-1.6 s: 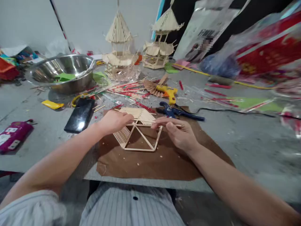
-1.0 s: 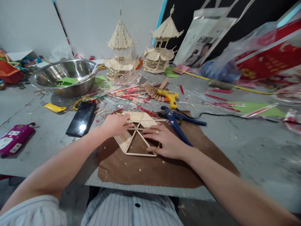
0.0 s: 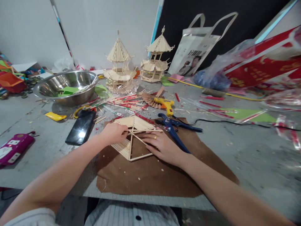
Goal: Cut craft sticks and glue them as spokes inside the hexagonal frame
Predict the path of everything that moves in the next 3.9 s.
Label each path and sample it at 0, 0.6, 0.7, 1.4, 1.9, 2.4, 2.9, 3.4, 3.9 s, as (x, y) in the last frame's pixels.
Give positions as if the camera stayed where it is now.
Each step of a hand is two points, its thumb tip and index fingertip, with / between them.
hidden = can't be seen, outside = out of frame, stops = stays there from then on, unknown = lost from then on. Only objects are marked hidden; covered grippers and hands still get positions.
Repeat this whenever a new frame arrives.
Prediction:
thin wooden craft stick: (144, 131) (149, 131) (149, 131) (145, 131) (143, 132) (159, 139) (154, 141) (152, 142) (152, 142)
left hand: (126, 132)/(124, 134) (131, 134)/(133, 135) (130, 134)/(131, 135) (125, 134)/(129, 134) (131, 133)/(129, 132) (144, 143)/(137, 141) (145, 142)/(138, 139) (146, 143)/(138, 141) (146, 144)/(139, 143)
right hand: (147, 146)/(141, 142) (146, 146)/(141, 143) (145, 146)/(140, 143) (146, 145)/(142, 143) (154, 139)/(151, 135) (147, 147)/(147, 144) (149, 144)/(146, 143) (149, 146)/(147, 145) (150, 147)/(148, 147)

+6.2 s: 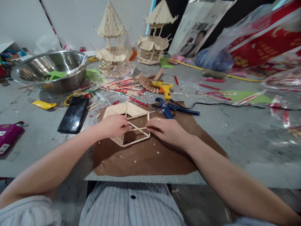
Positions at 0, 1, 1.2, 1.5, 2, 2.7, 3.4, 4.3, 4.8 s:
thin wooden craft stick: (143, 129) (143, 136) (143, 137) (142, 137) (141, 138) (141, 139) (139, 138) (142, 129) (145, 112)
left hand: (130, 127)/(126, 131) (132, 142)/(133, 144) (131, 142)/(133, 145) (129, 142)/(132, 145) (127, 143)/(131, 145) (128, 143)/(129, 145) (130, 139)/(128, 140) (134, 132)/(132, 133) (128, 117)/(123, 122)
right hand: (148, 129)/(146, 129) (150, 136)/(147, 136) (150, 136)/(146, 137) (149, 137)/(146, 137) (149, 138)/(148, 139) (149, 138)/(148, 140) (146, 137)/(145, 138) (144, 132)/(143, 131) (167, 107)/(167, 106)

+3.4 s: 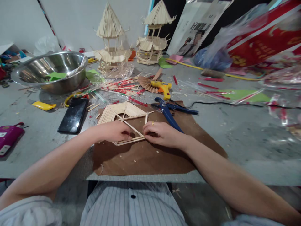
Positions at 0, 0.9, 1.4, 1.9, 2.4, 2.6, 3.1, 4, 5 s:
thin wooden craft stick: (139, 137) (141, 129) (144, 112) (139, 101) (135, 89) (142, 96) (152, 102) (158, 105) (158, 109)
blue ratchet cutter: (167, 110) (167, 110) (169, 113) (168, 108) (173, 101) (170, 105) (174, 109) (146, 120) (145, 121)
left hand: (130, 138)/(128, 140) (134, 131)/(131, 132) (128, 117)/(123, 122) (124, 110)/(121, 117) (123, 106)/(123, 112) (129, 111)/(126, 120) (136, 116)/(134, 124) (133, 120)/(136, 123) (134, 123)/(132, 130)
right hand: (146, 136)/(145, 138) (144, 132)/(142, 131) (166, 106)/(166, 106) (168, 115)/(172, 113) (163, 115)/(160, 111) (159, 121)/(156, 116) (162, 131)/(146, 121) (151, 130)/(147, 114) (148, 131)/(146, 115)

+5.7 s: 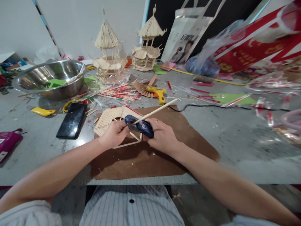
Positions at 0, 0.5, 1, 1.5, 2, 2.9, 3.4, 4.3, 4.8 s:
left hand: (132, 127)/(126, 136) (131, 127)/(126, 135) (132, 125)/(134, 130) (136, 128)/(129, 136) (135, 127)/(129, 136) (136, 131)/(133, 139) (132, 126)/(133, 131) (136, 129)/(134, 138) (135, 127)/(134, 133)

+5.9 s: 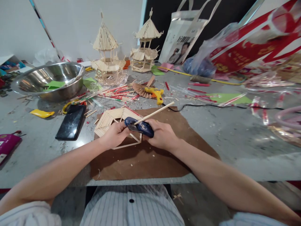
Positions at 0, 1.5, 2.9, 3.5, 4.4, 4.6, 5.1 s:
thin wooden craft stick: (151, 115) (151, 114) (155, 120) (152, 116) (150, 113) (150, 113) (151, 116)
left hand: (132, 128)/(132, 133) (132, 127)/(135, 130) (135, 139)/(134, 144) (135, 132)/(129, 138) (133, 127)/(135, 133) (133, 127)/(134, 133) (134, 129)/(133, 136)
right hand: (145, 135)/(142, 124) (144, 134)/(141, 121) (146, 139)/(141, 126) (145, 137)/(143, 125) (145, 133)/(141, 119) stops

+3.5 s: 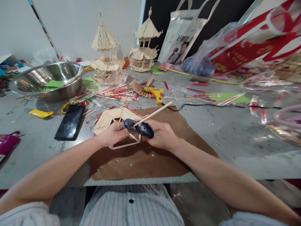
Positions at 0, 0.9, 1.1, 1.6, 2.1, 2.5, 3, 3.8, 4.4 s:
thin wooden craft stick: (151, 116) (149, 113) (149, 113) (150, 116) (151, 117) (142, 107) (124, 101) (119, 114) (131, 134)
blue ratchet cutter: (141, 128) (140, 125) (139, 125) (140, 126) (140, 126) (137, 121) (124, 113) (142, 100) (158, 112)
left hand: (134, 131)/(128, 138) (132, 127)/(134, 132) (132, 126)/(133, 132) (133, 129)/(132, 136) (132, 130)/(128, 138) (133, 127)/(134, 121) (121, 116)/(120, 112) (119, 114)/(117, 115) (130, 136)/(130, 137)
right hand: (145, 136)/(142, 125) (144, 133)/(140, 119) (144, 133)/(140, 119) (145, 133)/(139, 117) (144, 134)/(138, 118) (145, 129)/(139, 118) (124, 108)/(134, 121) (144, 100)/(150, 108) (151, 114)/(162, 111)

